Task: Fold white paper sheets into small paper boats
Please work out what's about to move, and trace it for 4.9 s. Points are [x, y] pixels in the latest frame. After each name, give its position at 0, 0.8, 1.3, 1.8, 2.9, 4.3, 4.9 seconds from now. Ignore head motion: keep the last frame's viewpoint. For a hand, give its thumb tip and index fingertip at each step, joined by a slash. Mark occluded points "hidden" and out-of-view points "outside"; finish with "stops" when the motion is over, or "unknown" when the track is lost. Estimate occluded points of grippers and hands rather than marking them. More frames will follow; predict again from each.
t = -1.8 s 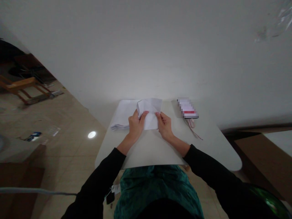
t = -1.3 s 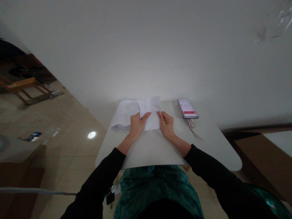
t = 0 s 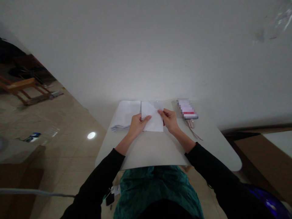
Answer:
white paper sheet: [152, 116] [151, 125] [144, 111] [127, 102] [127, 104] [152, 120] [156, 114]
small white paper boat: [153, 103] [153, 103] [153, 103] [149, 105] [147, 104] [151, 103] [151, 103]
left hand: [151, 117]/[150, 118] [144, 112]/[143, 118] [141, 110]/[140, 114] [126, 104]/[127, 106] [125, 104]/[126, 107] [152, 120]/[147, 109] [149, 127]/[154, 119]
right hand: [158, 111]/[161, 118] [155, 115]/[154, 119] [164, 107]/[160, 106] [154, 108]/[152, 107] [153, 106]/[150, 105] [159, 124]/[156, 123] [163, 116]/[161, 118]

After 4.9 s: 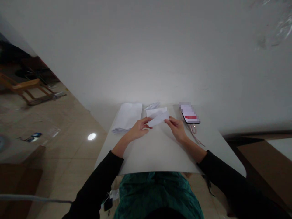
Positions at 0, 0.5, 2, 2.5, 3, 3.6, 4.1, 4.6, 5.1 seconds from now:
white paper sheet: [157, 117] [155, 119] [161, 133] [162, 133] [160, 133] [159, 135] [158, 132] stops
left hand: [151, 131]/[156, 122] [156, 123]/[156, 122] [161, 125]/[157, 127] [162, 127]/[159, 124] [160, 125]/[157, 124] [159, 122]/[157, 122] [155, 121]/[154, 122] [158, 122]/[156, 124] [158, 123]/[153, 131]
right hand: [165, 120]/[163, 122] [163, 123]/[161, 125] [165, 124]/[165, 127] [167, 124]/[167, 130] [164, 124]/[164, 121] [162, 125]/[161, 126] [162, 125]/[160, 125] [162, 124]/[161, 129] [164, 121]/[164, 123]

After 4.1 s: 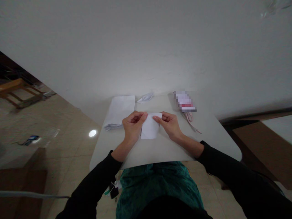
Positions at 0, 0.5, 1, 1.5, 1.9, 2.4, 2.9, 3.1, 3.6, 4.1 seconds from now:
white paper sheet: [151, 125] [152, 125] [152, 125] [151, 124] [150, 121] [151, 115] [151, 111] [151, 110] [150, 112] [150, 123]
left hand: [147, 114]/[145, 115] [150, 115]/[149, 117] [150, 116]/[147, 125] [153, 117]/[150, 120] [151, 116]/[150, 118] [152, 116]/[151, 121] [152, 115]/[148, 124] [149, 114]/[146, 123] [147, 114]/[145, 123] [149, 116]/[146, 123]
right hand: [154, 118]/[153, 118] [154, 117]/[154, 122] [157, 113]/[158, 115] [154, 117]/[158, 125] [154, 117]/[156, 125] [155, 115]/[157, 125] [158, 113]/[160, 123] [156, 114]/[157, 123] [152, 118]/[154, 125] [151, 121]/[154, 128]

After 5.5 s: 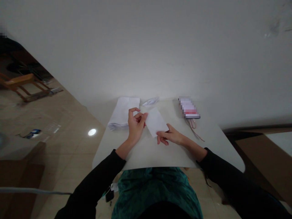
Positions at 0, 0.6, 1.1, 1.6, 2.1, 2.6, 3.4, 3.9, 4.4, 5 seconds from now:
white paper sheet: [156, 122] [159, 117] [161, 115] [162, 115] [162, 114] [166, 126] [157, 147] [156, 147] [155, 145] [154, 144]
left hand: [147, 113]/[139, 112] [155, 119]/[156, 120] [160, 127]/[159, 119] [157, 123]/[157, 120] [154, 122]/[155, 119] [157, 126]/[153, 128] [151, 157]/[155, 154] [154, 162]/[154, 161] [153, 156]/[153, 159] [153, 158]/[153, 157]
right hand: [156, 133]/[159, 144] [160, 121]/[163, 134] [162, 118]/[167, 130] [165, 116]/[170, 125] [164, 116]/[169, 125] [171, 134]/[164, 126] [169, 166]/[165, 156] [167, 166]/[164, 159] [164, 150]/[165, 155] [162, 149]/[163, 153]

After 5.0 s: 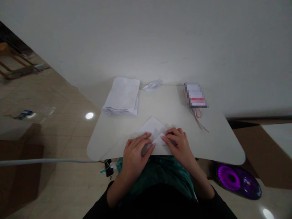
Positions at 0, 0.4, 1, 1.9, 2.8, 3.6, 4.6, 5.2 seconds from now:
left hand: [153, 146]/[152, 145] [153, 148]/[154, 148] [150, 142]/[149, 146] [147, 158]/[151, 154] [148, 155]/[154, 147] [152, 156]/[156, 150] [150, 155]/[159, 147] [151, 156]/[159, 149]
right hand: [162, 137]/[162, 141] [161, 150]/[159, 150] [162, 136]/[164, 142] [162, 135]/[165, 142] [162, 137]/[166, 142] [166, 137]/[166, 136] [168, 146]/[167, 139] [165, 134]/[167, 137]

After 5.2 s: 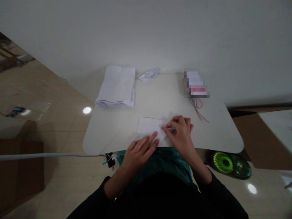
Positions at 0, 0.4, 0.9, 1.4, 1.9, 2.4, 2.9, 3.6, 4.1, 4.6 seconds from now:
left hand: [149, 149]/[158, 141] [149, 148]/[158, 141] [150, 149]/[157, 141] [150, 149]/[157, 141] [150, 149]/[157, 142] [150, 150]/[157, 141] [150, 149]/[157, 140] [151, 147]/[156, 138] [148, 141]/[150, 140] [152, 132]/[147, 133]
right hand: [163, 126]/[166, 129] [163, 126]/[165, 129] [164, 126]/[166, 127] [163, 142]/[162, 145] [169, 137]/[168, 142] [170, 135]/[171, 138] [158, 149]/[158, 150] [168, 135]/[159, 132] [167, 133]/[159, 133] [163, 138]/[155, 137]

